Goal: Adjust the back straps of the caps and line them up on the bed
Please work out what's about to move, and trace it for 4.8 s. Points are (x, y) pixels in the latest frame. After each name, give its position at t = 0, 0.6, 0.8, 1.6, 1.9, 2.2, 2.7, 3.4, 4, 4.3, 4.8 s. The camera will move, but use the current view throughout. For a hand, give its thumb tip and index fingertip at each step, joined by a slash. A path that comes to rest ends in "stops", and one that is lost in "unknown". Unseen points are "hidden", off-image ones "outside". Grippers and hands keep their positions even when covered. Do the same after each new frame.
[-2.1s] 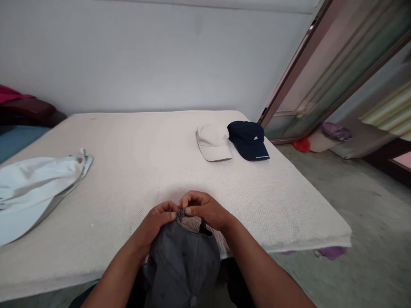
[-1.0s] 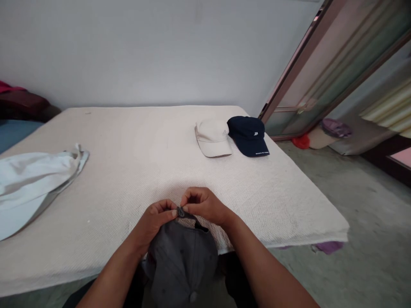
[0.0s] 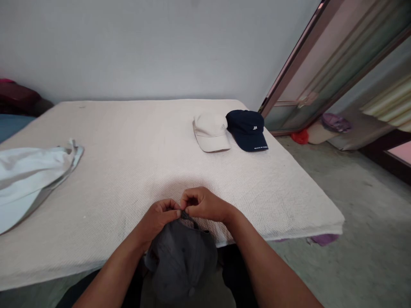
right hand: (190, 212)/(184, 211) (184, 212)/(182, 208) (184, 212)/(182, 208) (183, 210)/(182, 206) (183, 211)/(181, 207) (182, 210)/(181, 206) (180, 207)/(181, 203) (183, 199)/(184, 193) (184, 205)/(184, 201) (184, 208)/(184, 205) (184, 207)/(182, 205)

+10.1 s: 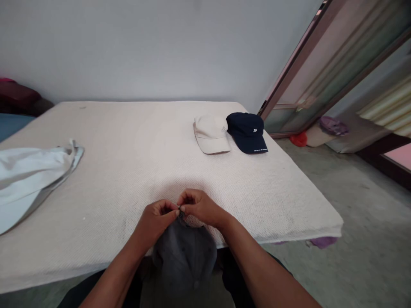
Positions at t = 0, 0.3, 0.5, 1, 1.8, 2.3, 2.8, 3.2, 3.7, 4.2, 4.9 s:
left hand: (181, 209)/(178, 211) (180, 209)/(178, 211) (179, 209)/(177, 211) (180, 210)/(177, 214) (180, 214)/(176, 217) (180, 215)/(176, 218) (178, 213)/(172, 218) (176, 209)/(171, 212) (175, 207)/(170, 213) (172, 205)/(170, 210) (178, 207)/(174, 213)
right hand: (182, 210)/(180, 206) (182, 210)/(179, 206) (182, 209)/(178, 206) (181, 210)/(178, 206) (184, 220)/(181, 212) (184, 220)/(181, 213) (182, 218)/(180, 211) (177, 214)/(175, 206) (175, 214)/(177, 205) (177, 211)/(181, 203) (180, 215)/(180, 207)

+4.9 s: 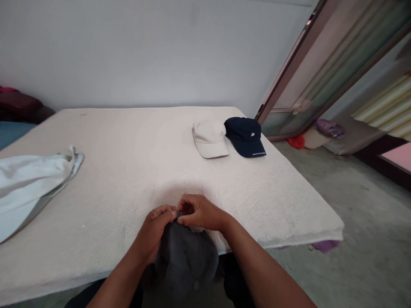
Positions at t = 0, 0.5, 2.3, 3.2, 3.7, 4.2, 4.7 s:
gray baseball cap: (186, 258) (186, 260) (162, 231) (163, 201) (175, 120) (178, 140) (178, 142)
right hand: (180, 221)/(180, 213) (175, 223)/(174, 213) (193, 199)/(192, 198) (189, 195)/(181, 187) (191, 126)/(190, 123) (190, 147)/(193, 150) (190, 161)/(191, 158)

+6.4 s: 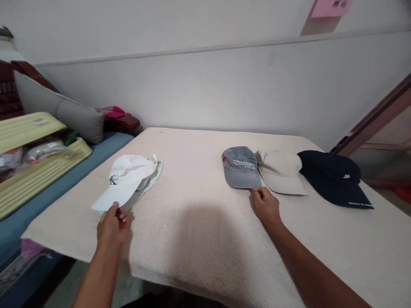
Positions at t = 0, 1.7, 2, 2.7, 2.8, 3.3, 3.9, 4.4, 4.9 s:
white cap with black logo: hidden (256, 263) (258, 282) outside outside (264, 300) (270, 307) outside outside
right hand: (254, 192)/(253, 191) (283, 272)/(273, 253) (332, 279)/(286, 264) (289, 242)/(282, 244) (284, 231)/(276, 235) (262, 233)/(259, 241) (280, 226)/(274, 236) (270, 234)/(269, 248) (269, 247)/(273, 259)

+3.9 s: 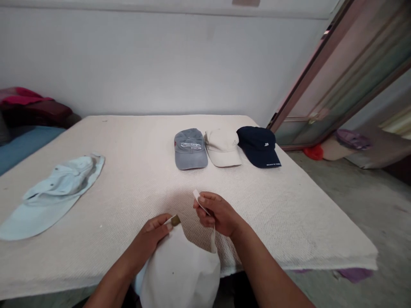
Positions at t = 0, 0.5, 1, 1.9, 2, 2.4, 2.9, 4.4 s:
white cap with black logo: (180, 269) (181, 271) (182, 274) (181, 278) stops
left hand: (176, 223)/(180, 224) (176, 223)/(182, 220) (176, 225)/(180, 227) (177, 226)/(175, 237) (178, 227)/(176, 237) (178, 230)/(177, 239) (173, 228)/(174, 232) (176, 237)/(176, 225)
right hand: (199, 198)/(196, 207) (190, 207)/(191, 219) (187, 219)/(191, 227) (187, 231)/(190, 238) (187, 232)/(191, 240) (188, 234)/(191, 242) (188, 229)/(188, 236) (181, 231)/(190, 236)

